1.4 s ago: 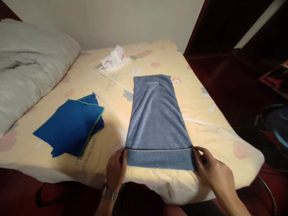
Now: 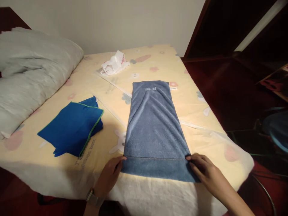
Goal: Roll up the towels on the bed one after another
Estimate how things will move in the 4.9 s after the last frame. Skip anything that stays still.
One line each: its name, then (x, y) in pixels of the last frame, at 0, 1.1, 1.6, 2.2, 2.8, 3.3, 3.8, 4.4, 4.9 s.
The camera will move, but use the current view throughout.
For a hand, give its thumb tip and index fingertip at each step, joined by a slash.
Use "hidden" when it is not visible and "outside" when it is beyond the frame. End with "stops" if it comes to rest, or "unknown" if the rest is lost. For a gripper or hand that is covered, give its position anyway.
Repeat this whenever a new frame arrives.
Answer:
gray-blue towel with white lettering: (154, 131) (155, 121) (155, 127) (156, 129) (157, 128) (156, 129) (156, 129) (158, 130) (157, 133)
left hand: (122, 162)/(126, 159) (121, 154)/(122, 152) (128, 157)/(126, 157) (124, 156)/(124, 155) (124, 157)/(127, 152) (126, 156)/(125, 152) (127, 153)/(126, 153) (127, 153)/(124, 148) (125, 160)/(127, 150)
right hand: (192, 163)/(188, 160) (199, 156)/(196, 155) (193, 155)/(194, 153) (193, 157)/(191, 154) (194, 155)/(191, 149) (192, 155)/(192, 156) (193, 152)/(194, 150) (194, 153)/(194, 149) (198, 158)/(190, 149)

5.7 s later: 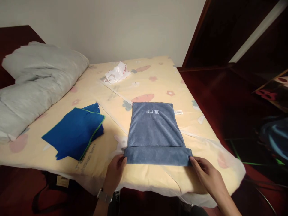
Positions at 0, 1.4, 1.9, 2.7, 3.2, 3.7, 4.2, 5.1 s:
gray-blue towel with white lettering: (155, 135) (156, 138) (156, 132) (157, 138) (159, 141) (159, 134) (160, 140) (162, 148)
left hand: (126, 159)/(125, 156) (125, 155)/(127, 149) (129, 153)/(128, 148) (127, 150)/(123, 149) (125, 162)/(130, 152) (131, 149)/(130, 143) (130, 149)/(130, 151) (129, 151)/(128, 148)
right hand: (191, 158)/(190, 159) (193, 162)/(190, 148) (188, 151)/(187, 149) (193, 152)/(195, 147) (198, 167)/(193, 151) (190, 150)/(190, 143) (194, 151)/(193, 154) (198, 160)/(193, 153)

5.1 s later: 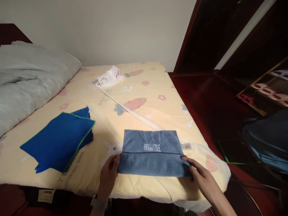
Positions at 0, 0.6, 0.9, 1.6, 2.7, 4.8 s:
gray-blue towel with white lettering: (153, 154) (153, 149) (152, 145) (153, 160) (141, 148) hidden
left hand: (119, 159)/(119, 155) (120, 158)/(121, 150) (126, 150)/(124, 149) (122, 169)/(119, 155) unknown
right hand: (188, 166)/(183, 159) (184, 159)/(182, 156) (181, 150)/(182, 151) (190, 176)/(186, 162) (178, 167)/(182, 164) unknown

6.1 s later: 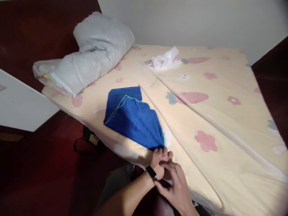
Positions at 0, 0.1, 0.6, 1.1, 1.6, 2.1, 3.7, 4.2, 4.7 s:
blue towel with green trim: (136, 123) (136, 123) (136, 123) (132, 119) (136, 120) (153, 141) (165, 155) (193, 213) hidden
left hand: (169, 157)/(168, 158) (168, 154)/(168, 156) (168, 154)/(168, 155) (151, 138)/(151, 139) (158, 145)/(161, 146) (189, 187)/(192, 185) (152, 133)/(150, 131) unknown
right hand: (156, 179)/(160, 166) (152, 179)/(155, 171) (151, 179)/(153, 172) (181, 171)/(176, 168) (182, 161)/(177, 158) (186, 160)/(185, 160) (196, 162)/(192, 167) unknown

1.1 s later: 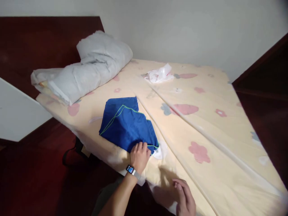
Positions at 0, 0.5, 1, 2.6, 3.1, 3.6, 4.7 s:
blue towel with green trim: (130, 130) (134, 131) (150, 153) (162, 168) outside hidden (198, 146)
left hand: (148, 150)/(148, 150) (155, 157)/(158, 158) (187, 203)/(190, 201) (149, 144)/(147, 142) unknown
right hand: (178, 185)/(173, 182) (179, 175)/(174, 171) (183, 173)/(182, 173) (193, 175)/(189, 181) unknown

